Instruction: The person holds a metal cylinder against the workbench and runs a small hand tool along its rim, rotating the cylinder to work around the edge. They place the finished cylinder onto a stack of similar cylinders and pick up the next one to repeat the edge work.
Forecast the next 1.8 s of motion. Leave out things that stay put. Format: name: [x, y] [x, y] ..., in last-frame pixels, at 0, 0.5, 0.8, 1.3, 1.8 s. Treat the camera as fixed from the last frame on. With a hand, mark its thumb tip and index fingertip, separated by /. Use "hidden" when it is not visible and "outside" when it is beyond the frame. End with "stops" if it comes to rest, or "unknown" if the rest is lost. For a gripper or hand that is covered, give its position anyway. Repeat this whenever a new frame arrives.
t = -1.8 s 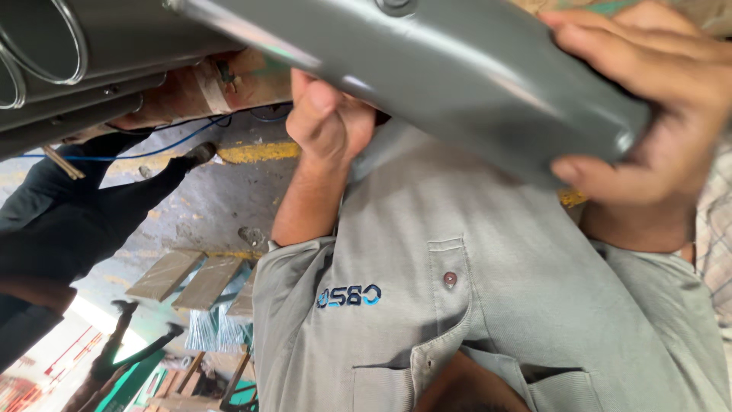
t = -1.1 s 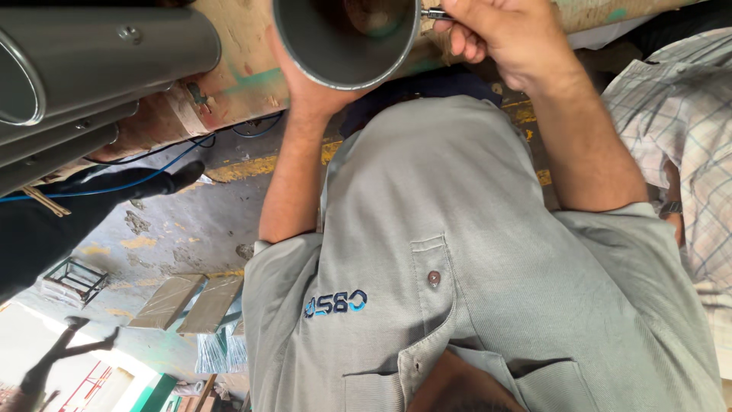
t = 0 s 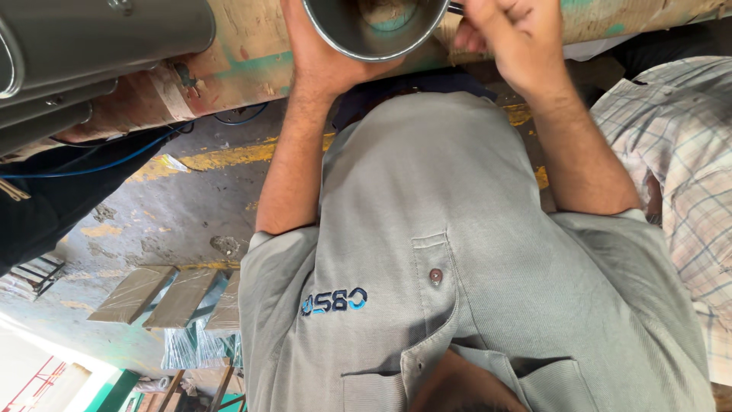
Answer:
small metal hand tool: [457, 8] [455, 3] [469, 3] [474, 10] [470, 12]
right hand: [463, 7]/[463, 15] [460, 2]/[453, 5] [455, 1]/[450, 7] [450, 3]/outside [446, 9]/outside

